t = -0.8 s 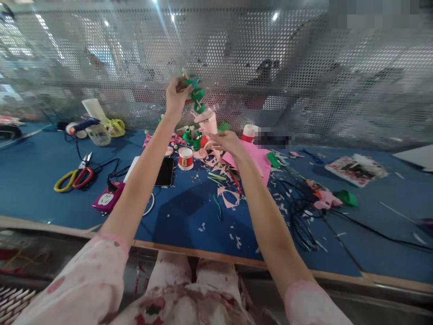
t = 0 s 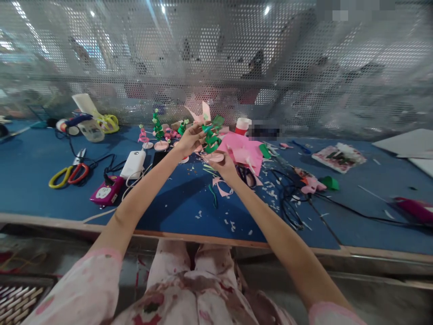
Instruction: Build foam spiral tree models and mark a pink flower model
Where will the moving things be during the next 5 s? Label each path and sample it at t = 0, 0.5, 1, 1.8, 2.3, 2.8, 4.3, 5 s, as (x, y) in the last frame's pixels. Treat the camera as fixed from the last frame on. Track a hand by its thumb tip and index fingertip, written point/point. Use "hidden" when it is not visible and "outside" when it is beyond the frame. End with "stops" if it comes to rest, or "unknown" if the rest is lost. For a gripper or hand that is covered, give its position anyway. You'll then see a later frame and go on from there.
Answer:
green foam spiral tree on pink base: (212, 144) (212, 150) (207, 153) (207, 156) (203, 156) (207, 154) (202, 153) (206, 154)
pink hot glue gun: (309, 182) (309, 182) (309, 182) (309, 182) (309, 182) (309, 182) (309, 182) (315, 175)
left hand: (209, 133)/(209, 123) (215, 165)/(214, 152) (209, 159)/(210, 155) (210, 164)/(207, 158) (208, 163)/(206, 157) (207, 159)/(206, 156) (208, 164)/(203, 157) (209, 166)/(208, 162)
right hand: (208, 161)/(215, 152) (206, 168)/(222, 156) (204, 168)/(216, 159) (202, 171)/(217, 162) (201, 171)/(215, 161) (205, 167)/(215, 161) (219, 159)/(229, 156) (303, 172)/(330, 169)

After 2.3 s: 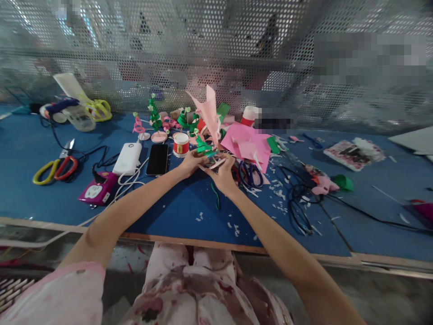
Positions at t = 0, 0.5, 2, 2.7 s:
pink hot glue gun: (321, 182) (321, 182) (321, 182) (330, 174)
right hand: (202, 167)/(219, 156) (208, 163)/(218, 156) (224, 155)/(235, 151) (315, 170)/(347, 167)

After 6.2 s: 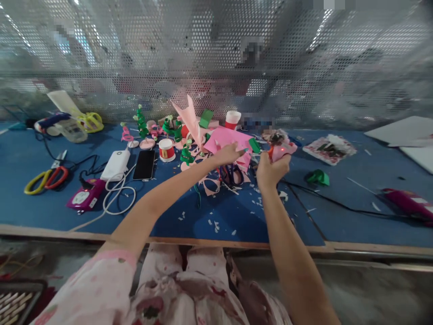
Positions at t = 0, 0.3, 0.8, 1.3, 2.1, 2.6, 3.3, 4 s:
green foam spiral tree on pink base: (187, 157) (187, 158) (189, 159) (189, 160) (193, 163) stops
pink hot glue gun: (280, 146) (245, 151) (228, 159) (223, 161) (215, 159) stops
left hand: (242, 155)/(242, 152) (202, 182)/(197, 173) (189, 164)/(191, 164) (188, 162)/(190, 161) (193, 166)/(194, 171) stops
right hand: (264, 154)/(275, 155) (236, 159)/(247, 159) (224, 166)/(234, 164) (218, 168)/(230, 168) (214, 167)/(220, 165) (212, 168)/(218, 162) stops

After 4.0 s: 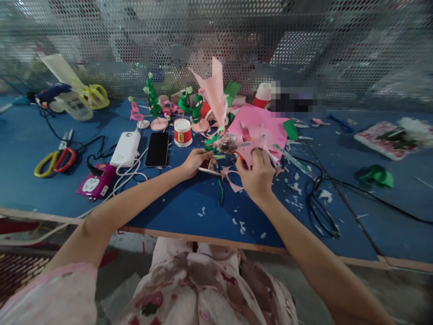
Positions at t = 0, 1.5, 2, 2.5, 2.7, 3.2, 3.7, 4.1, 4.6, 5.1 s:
green foam spiral tree on pink base: (212, 149) (210, 149) (202, 140) (204, 134) (206, 134) (204, 136) (207, 135) (207, 135) (205, 136) (204, 137)
pink hot glue gun: (245, 148) (309, 157) (316, 163) stops
left hand: (214, 152)/(214, 160) (211, 152)/(214, 161) (206, 143)/(208, 149) (211, 148)/(213, 139) (206, 141)/(210, 138) (206, 142)/(205, 142) (204, 142)/(207, 142) (206, 140)/(209, 140) (208, 140)/(206, 138) (207, 141)/(205, 136)
right hand: (240, 157)/(244, 150) (300, 159)/(331, 154) (209, 167)/(217, 154) (212, 155)/(212, 153) (213, 154)/(212, 153) (214, 155)/(212, 154) (218, 153)/(208, 152) stops

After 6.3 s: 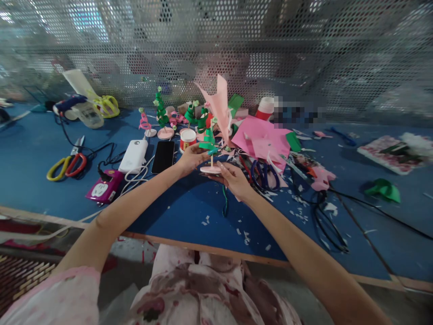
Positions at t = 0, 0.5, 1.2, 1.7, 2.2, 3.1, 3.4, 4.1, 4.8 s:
green foam spiral tree on pink base: (209, 146) (209, 147) (212, 146) (225, 138) stops
left hand: (212, 153)/(210, 146) (215, 153)/(211, 147) (206, 146)/(207, 137) (196, 114)/(196, 116) (241, 156)/(228, 126) (235, 152)/(236, 130) (235, 156)/(237, 129) (233, 153)/(231, 134) (231, 152)/(232, 133)
right hand: (220, 166)/(212, 167) (217, 168)/(212, 165) (216, 168)/(215, 160) (220, 162)/(235, 151) (216, 163)/(236, 157) (216, 164)/(234, 154) (215, 164)/(236, 157) (213, 167)/(225, 157) (215, 166)/(225, 157)

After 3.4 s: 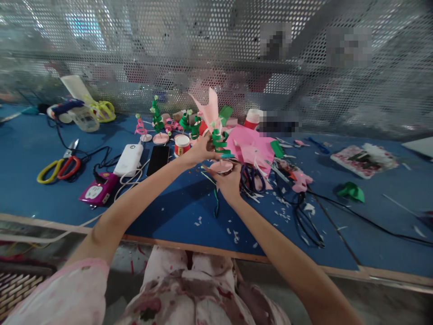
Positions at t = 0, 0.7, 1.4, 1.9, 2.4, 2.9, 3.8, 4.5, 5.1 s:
left hand: (225, 160)/(227, 137) (223, 157)/(222, 141) (221, 157)/(223, 140) (212, 161)/(217, 137) (217, 161)/(221, 146) (215, 163)/(222, 148) (222, 161)/(225, 147) (220, 162)/(225, 149) (219, 159)/(220, 145)
right hand: (207, 168)/(226, 161) (205, 171)/(216, 162) (207, 170)/(216, 162) (210, 169)/(221, 162) (206, 172)/(221, 163) (209, 170)/(222, 162) (212, 167)/(220, 161) stops

